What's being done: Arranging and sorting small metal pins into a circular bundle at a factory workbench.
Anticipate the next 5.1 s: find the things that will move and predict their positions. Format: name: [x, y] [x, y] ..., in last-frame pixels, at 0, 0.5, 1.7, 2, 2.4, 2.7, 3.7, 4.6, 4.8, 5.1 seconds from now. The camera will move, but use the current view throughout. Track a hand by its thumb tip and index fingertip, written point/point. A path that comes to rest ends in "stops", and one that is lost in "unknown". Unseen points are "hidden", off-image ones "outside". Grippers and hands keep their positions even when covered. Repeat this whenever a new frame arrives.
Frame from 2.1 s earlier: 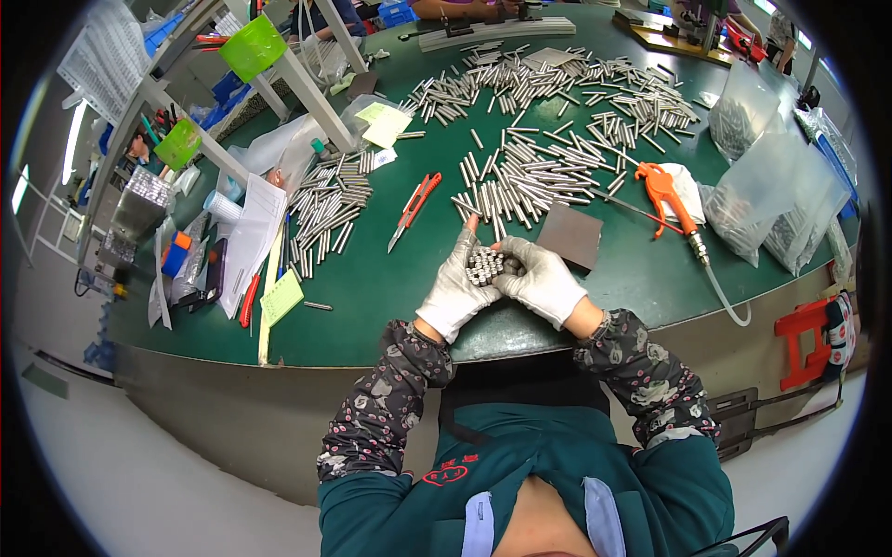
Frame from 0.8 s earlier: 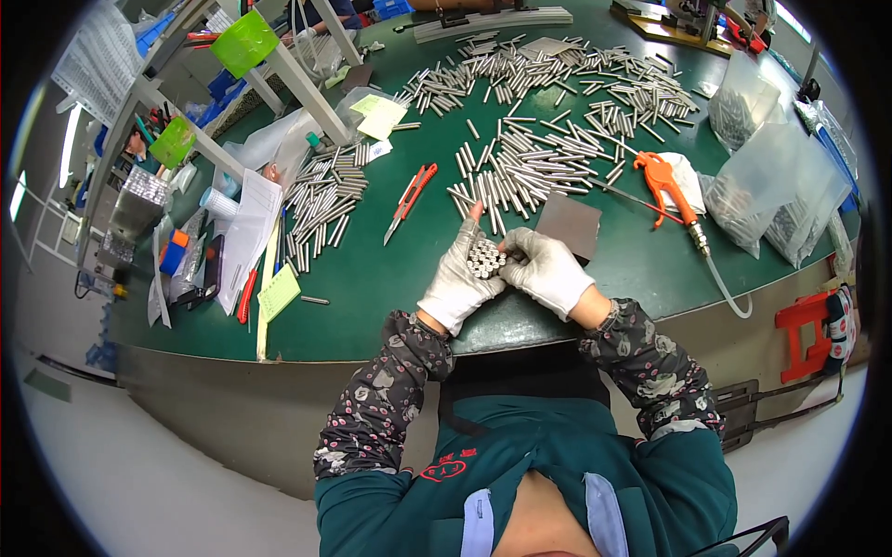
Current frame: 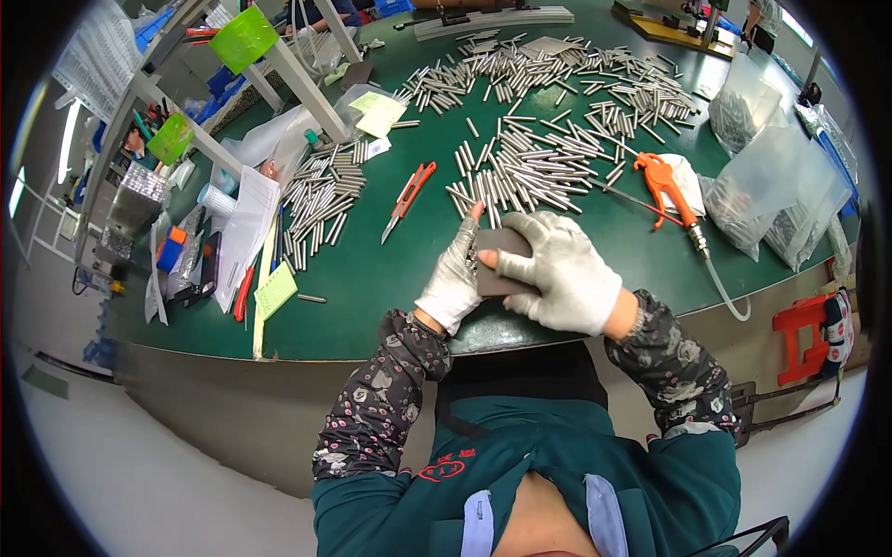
brown sanding block: [505, 262] [506, 256] [518, 247] [519, 247] [522, 217] [504, 238] [496, 255] [545, 217] [508, 253] [529, 235]
left hand: [511, 261]/[477, 203] [511, 282]/[483, 205] [502, 289]/[473, 204] [507, 283]/[471, 201] [506, 285]/[472, 207] [507, 283]/[473, 203] [506, 284]/[477, 206] [502, 280]/[476, 203] stops
right hand: [521, 284]/[500, 236] [521, 267]/[505, 228] [521, 277]/[508, 242] [520, 278]/[506, 240] [513, 257]/[510, 213] [510, 260]/[509, 219] [509, 267]/[507, 224] [537, 241]/[541, 204] [518, 274]/[513, 236] [536, 263]/[531, 222]

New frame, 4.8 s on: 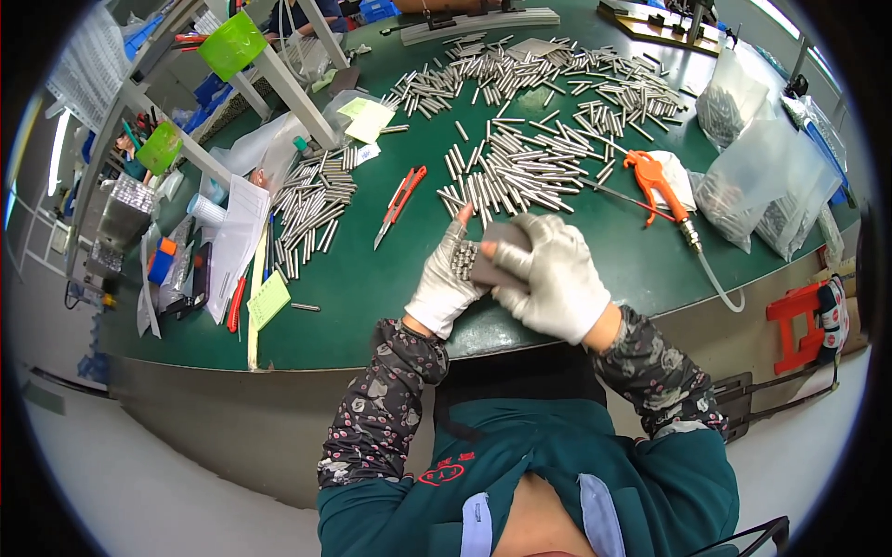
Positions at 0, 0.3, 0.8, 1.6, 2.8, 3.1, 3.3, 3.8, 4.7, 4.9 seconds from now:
brown sanding block: [502, 256] [523, 237] [498, 263] [507, 237] [515, 245] [521, 240] [507, 258] [539, 245] [543, 253] [543, 252]
right hand: [513, 276]/[507, 239] [530, 265]/[524, 225] [520, 279]/[508, 228] [512, 267]/[516, 216] [509, 274]/[516, 221] [515, 266]/[520, 218] [505, 294]/[503, 239] [536, 273]/[536, 223] [542, 285]/[539, 237] unknown

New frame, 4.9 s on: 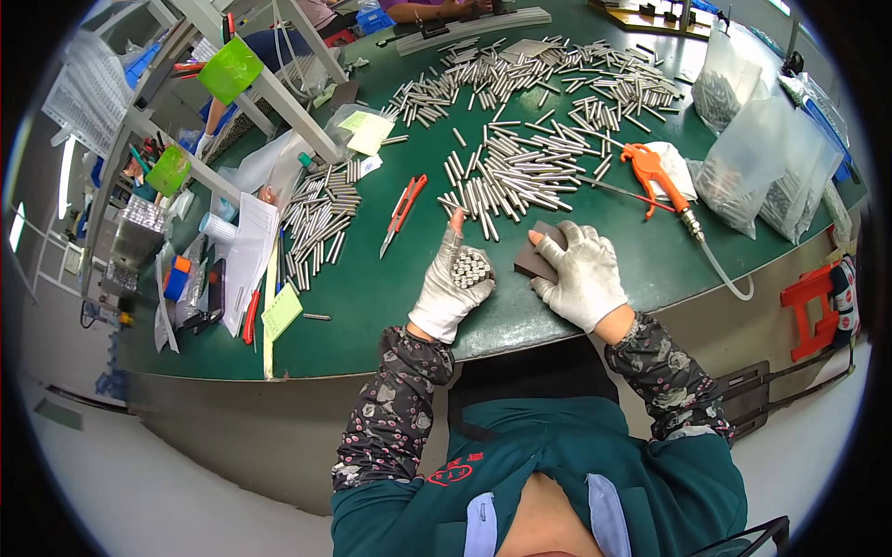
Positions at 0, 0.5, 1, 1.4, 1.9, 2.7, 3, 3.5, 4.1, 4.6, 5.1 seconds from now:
brown sanding block: [541, 251] [541, 249] [490, 223] [490, 253] [486, 254] [543, 245] [559, 244] stops
left hand: [493, 288]/[455, 210] [493, 289]/[456, 212] [494, 284]/[450, 207] [499, 280]/[452, 208] [495, 275]/[449, 200] [495, 284]/[456, 209] [494, 286]/[455, 212] [498, 301]/[435, 220] [497, 308]/[475, 252] [501, 301]/[480, 252] [498, 307]/[476, 253]

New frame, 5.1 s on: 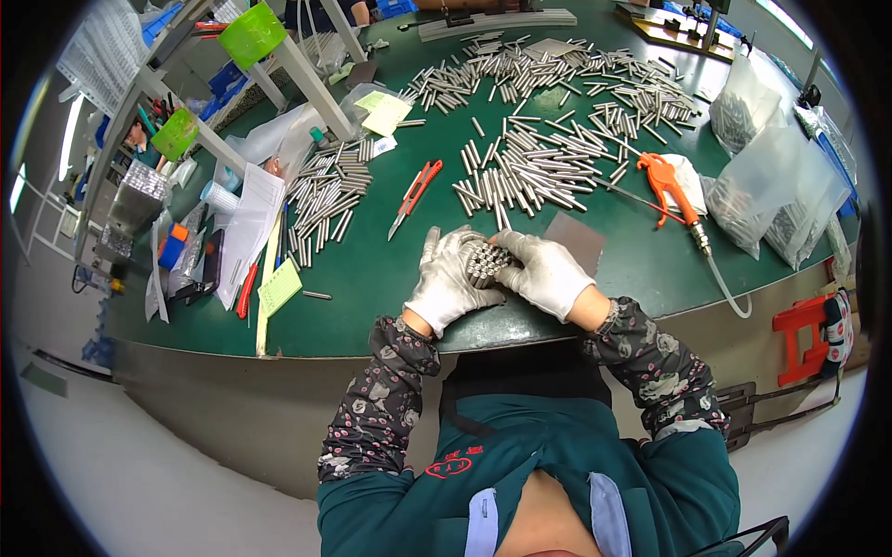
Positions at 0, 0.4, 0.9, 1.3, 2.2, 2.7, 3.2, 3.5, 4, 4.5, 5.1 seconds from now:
left hand: [504, 301]/[486, 244] [505, 299]/[487, 244] [501, 298]/[482, 242] [504, 299]/[484, 243] [502, 297]/[484, 244] [504, 289]/[493, 253] [501, 290]/[488, 249] [493, 288]/[488, 255] stops
right hand: [500, 272]/[495, 243] [494, 280]/[491, 247] [487, 280]/[482, 244] [487, 281]/[482, 244] [484, 281]/[483, 246] [486, 279]/[485, 248] [488, 280]/[486, 246] [502, 268]/[496, 242] [496, 256]/[494, 247] [488, 252]/[492, 246] [500, 243]/[505, 235]

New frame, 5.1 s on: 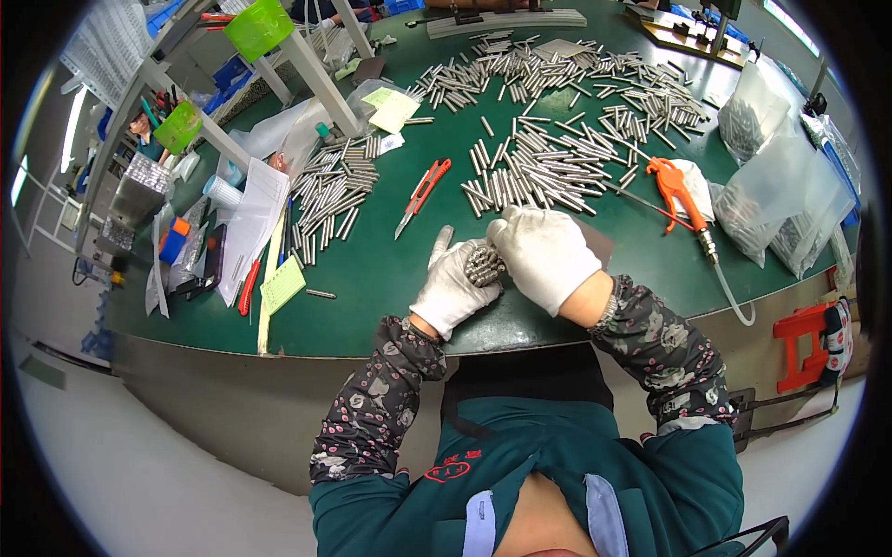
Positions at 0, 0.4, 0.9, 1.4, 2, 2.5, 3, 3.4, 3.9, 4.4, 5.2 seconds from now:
brown sanding block: [595, 244] [571, 247] [538, 221] [549, 197] [543, 220] [571, 241] stops
right hand: [508, 246]/[513, 238] [567, 278]/[559, 228] [538, 278]/[511, 240] [538, 253]/[512, 210] [545, 266]/[523, 218] [541, 281]/[530, 232] [515, 296]/[505, 248] [511, 298]/[501, 252] [511, 308]/[500, 251] [525, 289]/[519, 240] [556, 281]/[558, 228]

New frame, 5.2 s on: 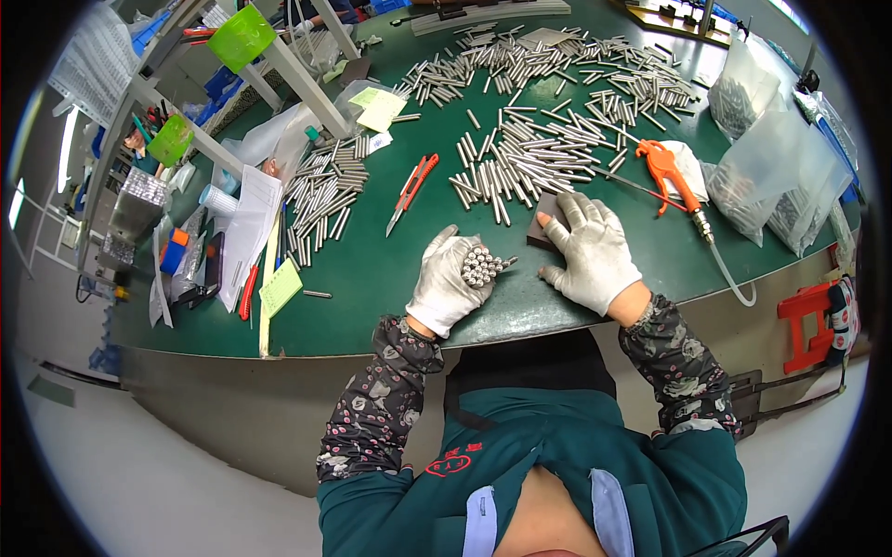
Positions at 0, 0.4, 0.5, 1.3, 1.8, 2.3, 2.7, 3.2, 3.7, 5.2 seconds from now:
orange air blow gun: [665, 170] [665, 170] [663, 169] [688, 127] [614, 292] [600, 427] [612, 330] [609, 311] [617, 332] [632, 317]
right hand: [548, 269]/[547, 216] [657, 189]/[675, 163] [676, 187]/[695, 173] [701, 160]/[702, 145] [638, 312]/[638, 280] [617, 462]/[583, 445] [620, 361]/[620, 344] [616, 351]/[614, 335] [619, 364]/[621, 350] [628, 354]/[625, 337]

